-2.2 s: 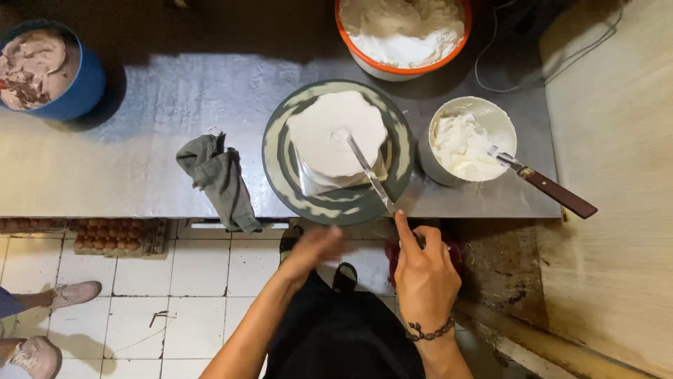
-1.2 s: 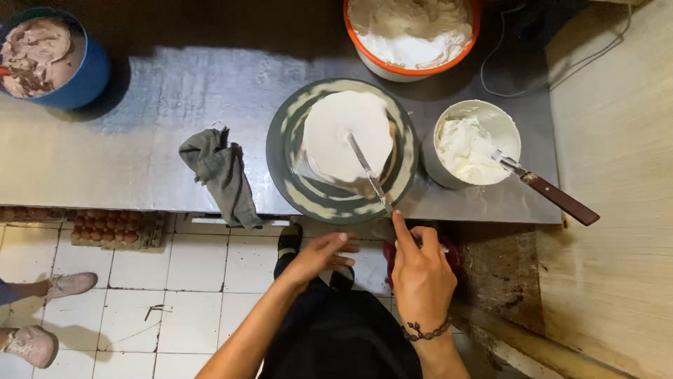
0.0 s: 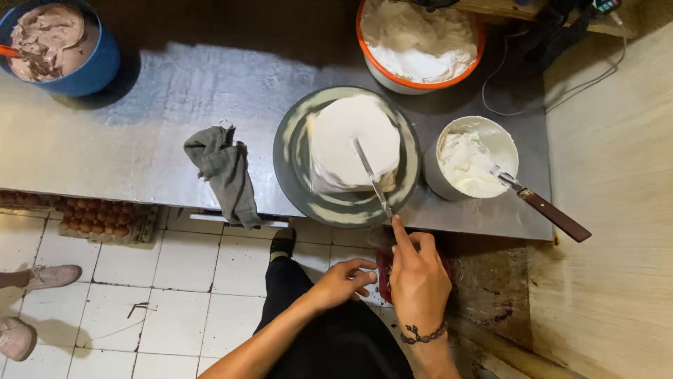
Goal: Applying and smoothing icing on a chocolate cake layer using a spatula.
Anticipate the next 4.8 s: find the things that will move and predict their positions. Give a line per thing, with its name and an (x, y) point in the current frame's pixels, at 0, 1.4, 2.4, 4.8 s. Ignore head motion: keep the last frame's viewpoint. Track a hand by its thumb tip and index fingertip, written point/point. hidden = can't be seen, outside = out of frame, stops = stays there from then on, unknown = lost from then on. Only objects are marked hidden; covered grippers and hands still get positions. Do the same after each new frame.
metal icing spatula with black handle: (380, 193) (456, 222) (368, 159) hidden
worn green cake turntable: (347, 157) (331, 155) (357, 164) (349, 157)
white iced cake on gold board: (354, 141) (339, 141) (375, 163) (368, 147)
left hand: (373, 277)/(375, 268) (310, 221)/(318, 213) (344, 227)/(352, 219) (332, 218)/(345, 209)
right hand: (397, 248)/(396, 219) (458, 282)/(467, 251) (411, 58)/(417, 29) unknown

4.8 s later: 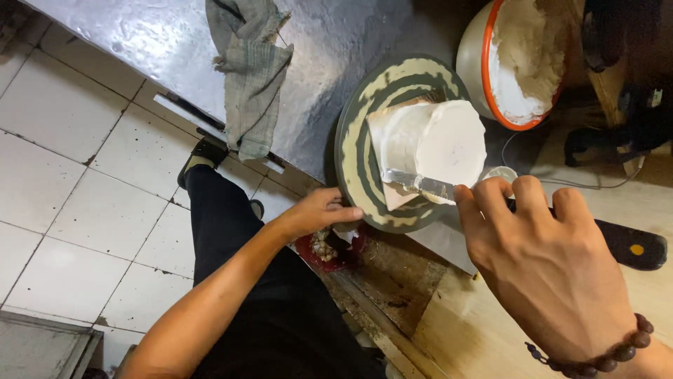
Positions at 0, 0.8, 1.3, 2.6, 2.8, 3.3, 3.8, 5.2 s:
metal icing spatula with black handle: hidden hidden (481, 246) (411, 223) (400, 228) (391, 228) stops
worn green cake turntable: (405, 145) (409, 136) (384, 128) (380, 122) (388, 125) (383, 119) stops
white iced cake on gold board: (435, 147) (438, 136) (397, 122) (395, 112) (402, 114) (396, 108) (398, 107) (407, 106)
left hand: (358, 213)/(362, 197) (342, 168)/(342, 146) (316, 169)/(326, 169) (312, 177)/(307, 176) (319, 185)/(318, 178) (315, 160)/(312, 160) (344, 202)/(342, 204) (343, 197)/(338, 199)

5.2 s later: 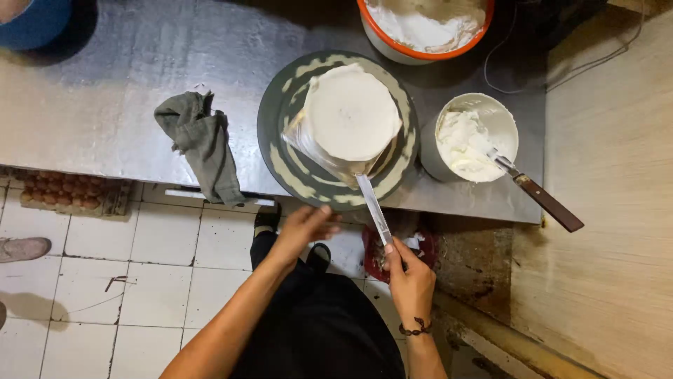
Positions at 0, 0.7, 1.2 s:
metal icing spatula with black handle: (377, 218) (377, 219) (351, 224)
left hand: (324, 206)/(329, 211) (305, 190)/(311, 189) (306, 195)/(313, 194)
right hand: (389, 245)/(393, 236) (388, 246)/(392, 236) (371, 253)/(373, 241)

